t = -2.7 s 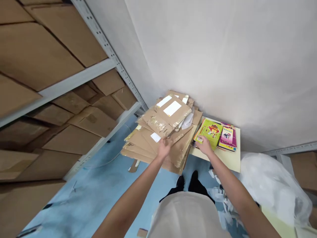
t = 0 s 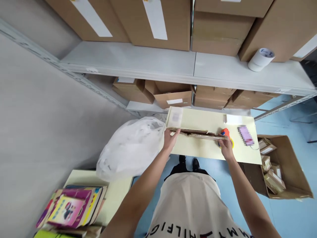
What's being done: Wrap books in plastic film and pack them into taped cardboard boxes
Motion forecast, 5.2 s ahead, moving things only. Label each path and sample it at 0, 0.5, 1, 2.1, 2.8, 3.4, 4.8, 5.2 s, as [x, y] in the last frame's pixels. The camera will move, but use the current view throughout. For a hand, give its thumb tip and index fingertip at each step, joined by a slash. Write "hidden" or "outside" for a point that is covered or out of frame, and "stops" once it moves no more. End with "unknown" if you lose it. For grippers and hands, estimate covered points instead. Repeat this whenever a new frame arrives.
small cardboard box with white labels: [198, 134] [198, 129] [202, 129] [200, 130] [202, 130] [201, 132] stops
right hand: [219, 139]/[220, 136] [216, 135]/[217, 130] [213, 142]/[219, 129] [213, 143]/[211, 134] [213, 135]/[215, 129] [214, 137]/[212, 132] [215, 139]/[213, 134] [221, 139]/[225, 138]

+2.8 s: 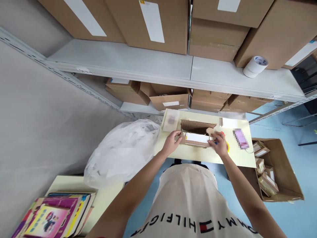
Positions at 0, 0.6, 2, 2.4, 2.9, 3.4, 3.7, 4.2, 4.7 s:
small cardboard box with white labels: [197, 134] [197, 136] [197, 137] [197, 137] [196, 138] [194, 141] stops
blue and orange tape dispenser: [223, 140] [223, 140] [223, 140] [222, 140] [220, 134] [209, 136] [208, 136] [207, 140] [206, 141]
left hand: [182, 137]/[182, 133] [182, 138]/[185, 129] [196, 147]/[197, 137] [196, 147]/[198, 137] [196, 147]/[198, 138] [200, 129]/[202, 132] [192, 131]/[192, 135] [181, 139]/[181, 142] [183, 138]/[180, 132]
right hand: [209, 139]/[211, 133] [210, 142]/[208, 136] [210, 143]/[209, 138] [216, 143]/[221, 141] [227, 133]/[224, 133] [212, 129]/[214, 134] [210, 131]/[212, 134] [209, 135]/[211, 136] [208, 135]/[209, 136]

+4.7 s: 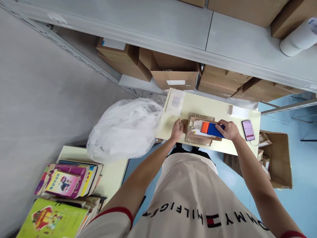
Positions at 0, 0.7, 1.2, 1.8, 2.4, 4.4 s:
small cardboard box with white labels: [199, 130] [209, 127] [204, 125] [202, 126] [201, 126] [201, 123]
blue and orange tape dispenser: [212, 130] [236, 131] [228, 132] [234, 132] [236, 133] [233, 136]
left hand: [187, 123]/[184, 116] [192, 135]/[198, 115] [216, 141]/[218, 125] [216, 144]/[218, 131] [222, 142]/[220, 127] [183, 121]/[184, 116]
right hand: [216, 124]/[216, 125] [236, 127]/[235, 130] [230, 128]/[226, 130] [225, 129]/[224, 132] [224, 131]/[221, 131] [220, 131]/[222, 125]

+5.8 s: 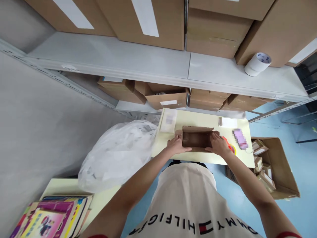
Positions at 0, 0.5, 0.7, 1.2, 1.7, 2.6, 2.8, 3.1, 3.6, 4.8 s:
blue and orange tape dispenser: [229, 145] [229, 145] [229, 145] [229, 145] [229, 145] [229, 145] [229, 145] [229, 145] [229, 145] [223, 135]
book wrapped in white film: [168, 120] [168, 120] [168, 120] [170, 119] [171, 110] [195, 134] [195, 134] [195, 134] [195, 134] hidden
left hand: [190, 149]/[183, 138] [187, 147]/[181, 129] [180, 139]/[176, 127] [169, 129]/[163, 123] [159, 119]/[162, 115] [176, 135]/[170, 125] [179, 145]/[171, 127] [182, 149]/[183, 130] [182, 135]/[183, 129] [193, 149]/[193, 135]
right hand: [207, 147]/[208, 138] [203, 148]/[213, 133] [203, 148]/[213, 133] [203, 149]/[214, 134] [202, 148]/[212, 133] [215, 143]/[223, 133] [216, 143]/[219, 133] [211, 143]/[204, 135] [209, 136]/[211, 127] [229, 136]/[229, 141]

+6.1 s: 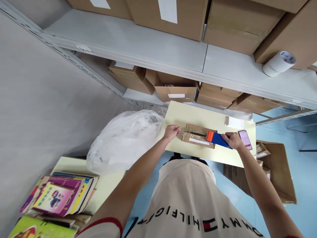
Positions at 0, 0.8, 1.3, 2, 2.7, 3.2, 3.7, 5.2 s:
small cardboard box with white labels: [199, 136] [199, 136] [197, 136] [200, 136] [197, 138] [199, 136] [199, 137] [192, 137]
blue and orange tape dispenser: [218, 139] [216, 139] [216, 139] [231, 143] [225, 143] [231, 144] [233, 148] [229, 148]
left hand: [184, 126]/[181, 130] [181, 127]/[179, 130] [181, 128]/[178, 126] [197, 146]/[202, 128] [208, 153]/[216, 141] [208, 148]/[208, 131] [188, 137]/[185, 128] [233, 141]/[229, 141]
right hand: [221, 133]/[229, 141] [219, 133]/[225, 141] [219, 133]/[225, 140] [230, 137]/[236, 144] [222, 140]/[228, 143] [229, 145]/[230, 146] [214, 150]/[220, 139] [231, 154]/[227, 156]

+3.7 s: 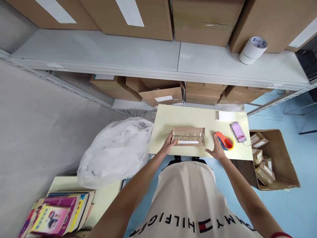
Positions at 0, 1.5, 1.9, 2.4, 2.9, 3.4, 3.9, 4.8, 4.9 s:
small cardboard box with white labels: [189, 136] [183, 137] [183, 137] [183, 137] [183, 137] [182, 137] [180, 136] [185, 134] [186, 134]
blue and orange tape dispenser: [225, 141] [220, 142] [214, 148] [218, 145] [210, 162] [204, 161] [202, 160] [203, 136] [205, 139]
left hand: [177, 138]/[175, 130] [221, 135]/[219, 135] [217, 132]/[213, 137] [210, 137]/[210, 137] [198, 136]/[197, 135] [196, 138]/[200, 132] [189, 141]/[191, 138] [196, 128]/[197, 125] [197, 128]/[197, 125]
right hand: [206, 147]/[212, 135] [222, 149]/[220, 150] [216, 155]/[213, 155] [220, 148]/[215, 154] [211, 164]/[205, 170] [205, 162]/[199, 168] [203, 160]/[197, 164] [204, 140]/[203, 132] [205, 146]/[205, 135]

